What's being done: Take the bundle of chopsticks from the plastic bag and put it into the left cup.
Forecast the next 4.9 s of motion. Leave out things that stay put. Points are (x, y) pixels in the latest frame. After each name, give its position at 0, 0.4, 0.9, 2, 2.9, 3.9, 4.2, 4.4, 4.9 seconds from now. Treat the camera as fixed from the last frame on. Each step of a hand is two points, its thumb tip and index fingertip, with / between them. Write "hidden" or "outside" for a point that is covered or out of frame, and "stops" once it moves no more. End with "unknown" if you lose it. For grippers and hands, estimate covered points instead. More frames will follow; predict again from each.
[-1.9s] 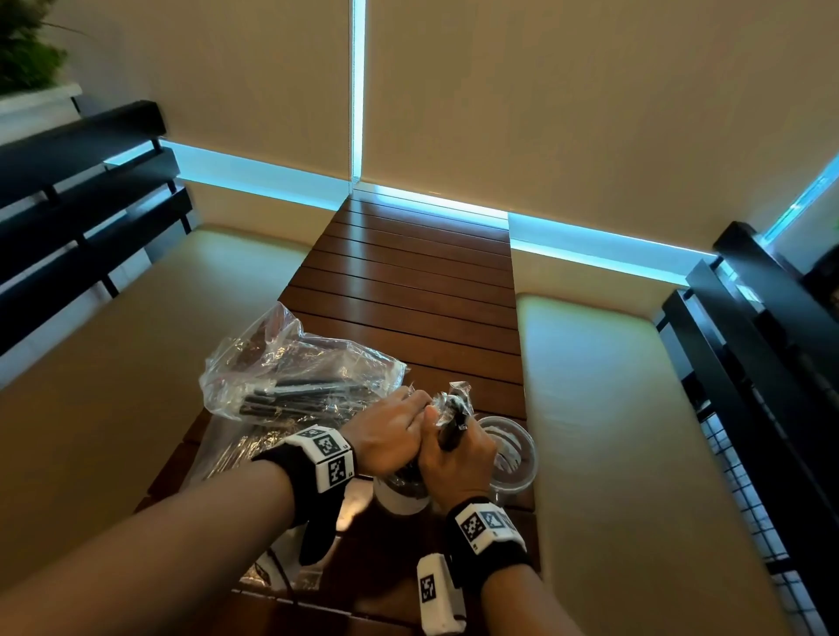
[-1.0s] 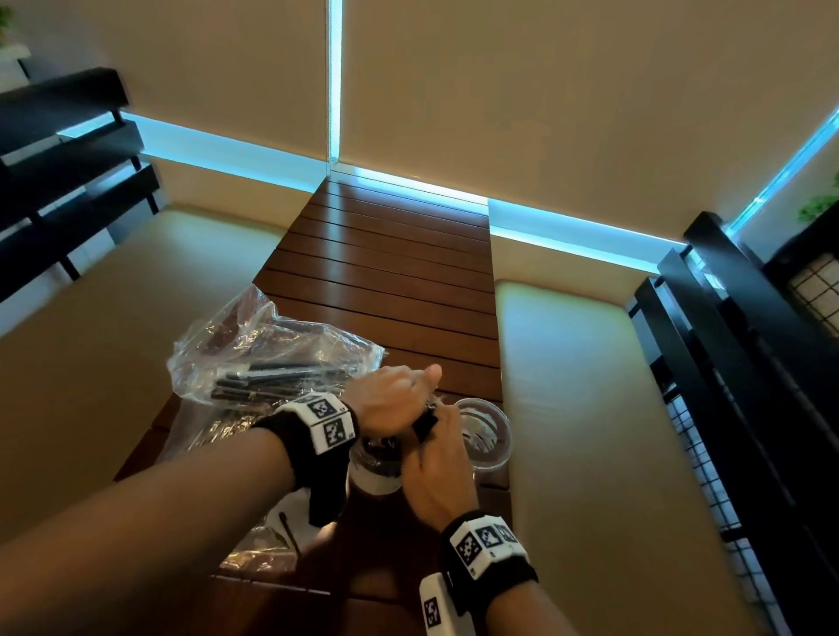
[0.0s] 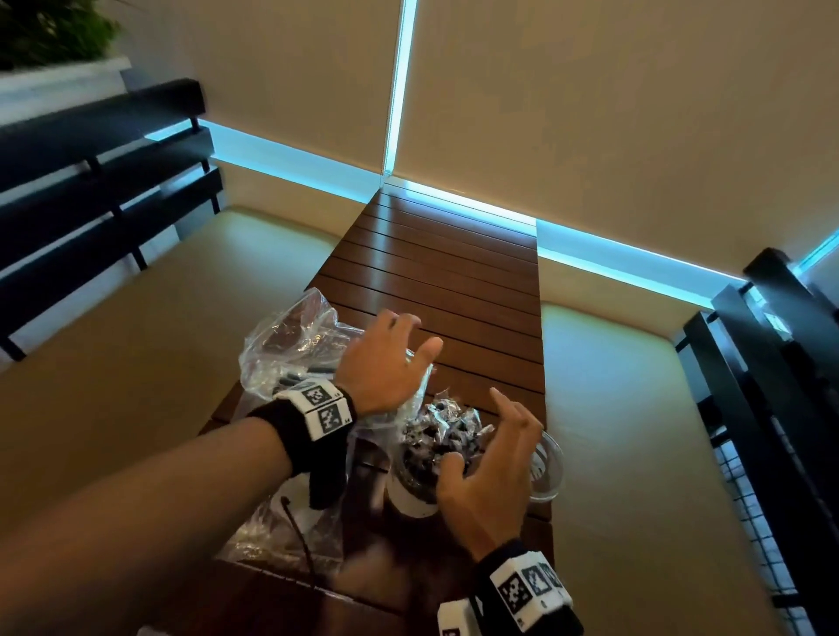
clear zip plastic bag: (308, 354) (325, 360) (357, 352) (358, 385) (360, 373) (358, 360) (349, 349) (347, 346) (354, 364)
bundle of wrapped black chopsticks: hidden hidden hidden (363, 380) (381, 343) (383, 311) (397, 282) (419, 251) (539, 156)
left hand: (441, 342)/(421, 321) (268, 374)/(261, 381) (329, 315)/(320, 303) (355, 334)/(363, 308) (344, 357)/(348, 359) (358, 354)/(372, 337) (350, 344)/(346, 344) (341, 357)/(339, 351) (334, 358)/(330, 356)
right hand: (452, 453)/(488, 394) (340, 382)/(333, 381) (358, 318)/(345, 297) (381, 375)/(389, 384) (358, 364)/(367, 348) (352, 307)/(348, 304) (350, 264)/(368, 278) (380, 192)/(400, 228) (563, 28)/(558, 75)

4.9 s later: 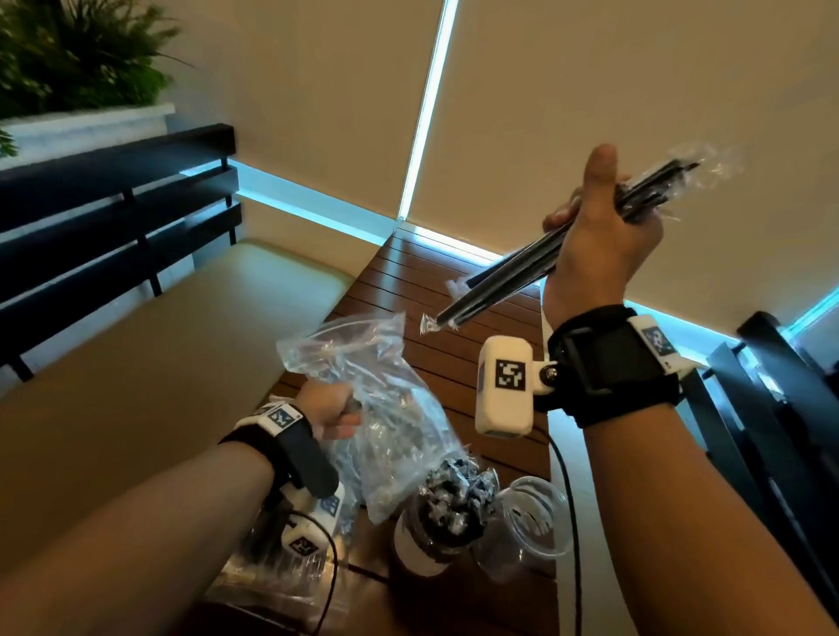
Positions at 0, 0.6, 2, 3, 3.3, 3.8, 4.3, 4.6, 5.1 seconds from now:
clear zip plastic bag: (384, 413) (432, 437) stops
bundle of wrapped black chopsticks: (566, 244) (547, 323) (540, 478) (540, 469) (542, 465) (531, 471) (511, 470) (497, 501) (461, 474)
left hand: (354, 401)/(351, 399) (409, 331)/(425, 393) (468, 507)/(480, 462) (484, 540)/(479, 453) (491, 524)/(485, 453) (485, 527)/(481, 453) (479, 525)/(476, 476) (481, 521)/(469, 480) (478, 514)/(473, 425)
right hand: (592, 148)/(587, 184) (560, 242)/(563, 269) (529, 400)/(527, 435) (555, 401)/(554, 411) (562, 408)/(560, 405) (520, 428)/(520, 433) (479, 447)/(513, 434) (499, 399)/(482, 397) (473, 446)/(470, 419)

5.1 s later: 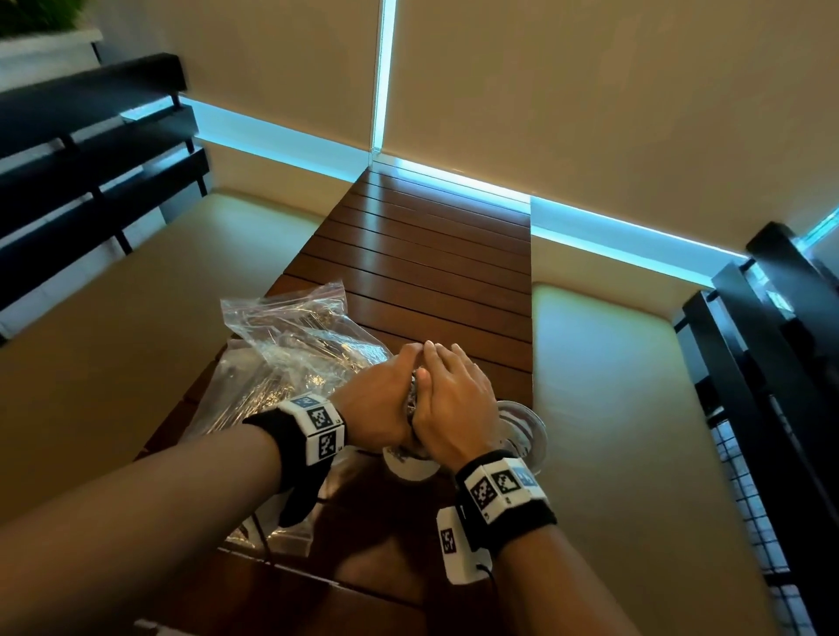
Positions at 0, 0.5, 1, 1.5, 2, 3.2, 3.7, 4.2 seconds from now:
clear zip plastic bag: (309, 341) (309, 341) (310, 347) (189, 260) (235, 317) (270, 295) (257, 312) (300, 325)
bundle of wrapped black chopsticks: hidden hidden hidden hidden hidden (353, 257) (323, 244) (391, 231)
left hand: (433, 439)/(430, 350) (305, 318)/(295, 273) (272, 304)/(278, 298) (317, 228)/(316, 217) (308, 286)/(320, 296) (323, 265)/(327, 254) (281, 236)/(296, 246) (271, 235)/(272, 259)
right hand: (423, 369)/(426, 344) (404, 377)/(433, 338) (406, 338)/(432, 308) (349, 263)/(351, 222) (329, 323)/(345, 309) (333, 278)/(337, 283) (281, 241)/(288, 240) (439, 145)/(429, 163)

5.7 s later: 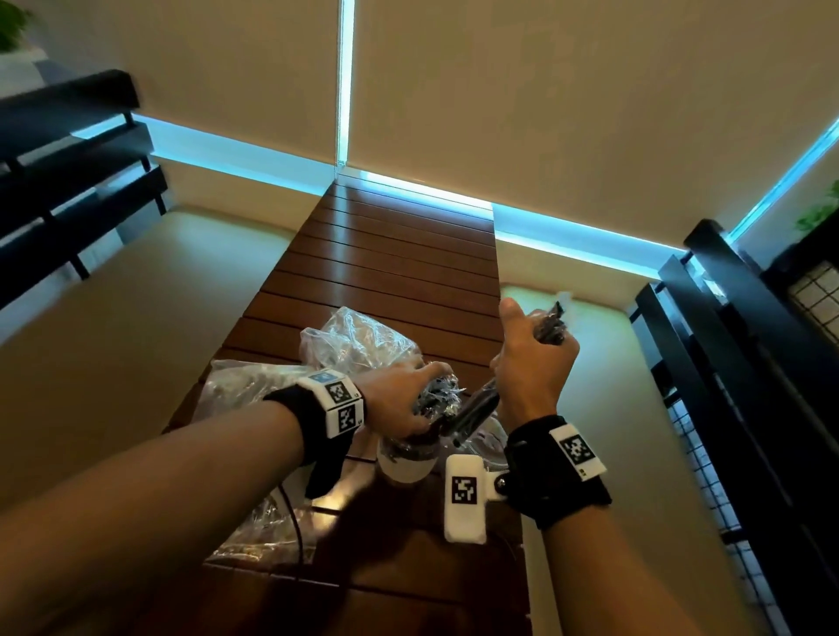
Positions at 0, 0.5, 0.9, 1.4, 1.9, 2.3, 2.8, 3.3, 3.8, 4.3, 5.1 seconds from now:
bundle of wrapped black chopsticks: (501, 380) (486, 392) (493, 393) (488, 394) (451, 391) (447, 394) (431, 401) (429, 399) (423, 399) (418, 399) hidden
left hand: (427, 425)/(450, 366) (438, 455)/(443, 372) (440, 443)/(435, 375) (434, 443)/(439, 373) (424, 462)/(440, 383) (425, 447)/(434, 386) (410, 447)/(435, 380) (412, 438)/(430, 393) (406, 409)/(417, 377) (403, 426)/(410, 382) (411, 440)/(416, 411)
right hand: (503, 293)/(512, 325) (507, 316)/(489, 357) (524, 324)/(503, 360) (503, 333)/(482, 367) (461, 344)/(435, 380) (455, 347)/(433, 388) (444, 366)/(429, 365) (417, 359)/(424, 353) (396, 384)/(400, 358) (401, 408)/(406, 410) (397, 366)/(404, 360)

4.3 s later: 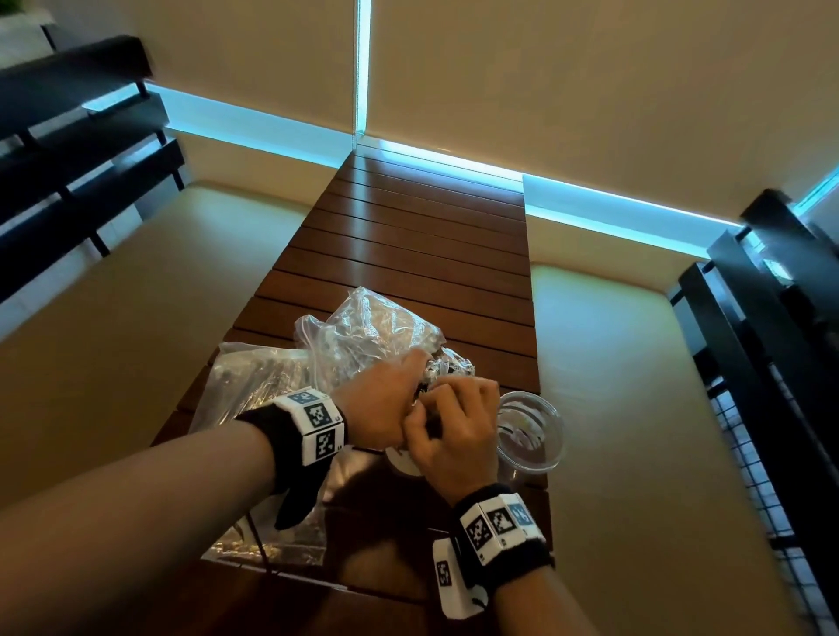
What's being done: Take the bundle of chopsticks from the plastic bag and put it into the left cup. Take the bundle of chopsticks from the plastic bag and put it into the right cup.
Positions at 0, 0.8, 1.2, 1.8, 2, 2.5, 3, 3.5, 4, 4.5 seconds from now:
clear zip plastic bag: (367, 336) (367, 336) (367, 336) (368, 353) (351, 347) outside stops
clear plastic bag full of chopsticks: (262, 439) (262, 439) (262, 439) (262, 439) (262, 439) (248, 451) (173, 416) (97, 219) outside (111, 430)
left hand: (421, 422)/(430, 372) (431, 439)/(436, 405) (418, 440)/(409, 428) (365, 371)/(302, 326) (377, 357)/(326, 348) (255, 440)/(214, 448) (171, 395)/(162, 402) (96, 147)/(121, 179) unknown
right hand: (420, 403)/(425, 406) (415, 356)/(424, 348) (408, 370)/(434, 352) (396, 367)/(423, 342) (388, 362)/(422, 337) (255, 444)/(267, 441) (193, 545)/(211, 427) (233, 277)/(208, 254) (261, 48)/(255, 62) (194, 216)/(209, 243)

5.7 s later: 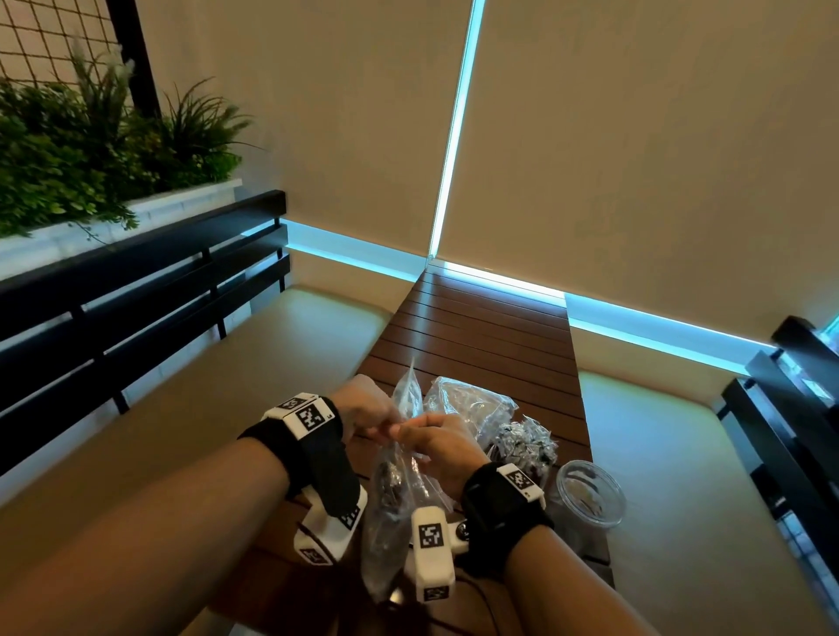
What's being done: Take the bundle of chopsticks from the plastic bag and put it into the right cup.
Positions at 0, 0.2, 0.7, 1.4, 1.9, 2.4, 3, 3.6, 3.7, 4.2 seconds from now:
clear plastic bag full of chopsticks: (393, 485) (392, 486) (391, 487) (392, 481) (384, 481) (389, 476) (423, 482) (457, 481) (455, 477) (447, 478)
clear plastic cup with white base: (522, 466) (522, 466) (522, 466) (522, 466) (522, 466) (522, 466) (504, 490) (512, 464) stops
empty clear plastic cup: (585, 502) (585, 502) (585, 502) (585, 502) (585, 502) (585, 502) (585, 502) (585, 502) (581, 510) (519, 527)
left hand: (401, 424)/(398, 430) (396, 424)/(395, 429) (398, 425)/(398, 428) (392, 419)/(394, 425) (392, 408)/(386, 429) (359, 410)/(352, 427) (409, 429)/(419, 421) (442, 434)/(463, 436) (441, 431)/(460, 434) (432, 428)/(450, 429)
right hand: (391, 437)/(401, 435) (393, 429)/(397, 437) (389, 438)/(392, 439) (397, 434)/(392, 437) (389, 419)/(392, 433) (437, 426)/(441, 436) (487, 478)/(525, 429) (502, 468)/(547, 416) (534, 482)/(582, 439) (527, 518)/(520, 510)

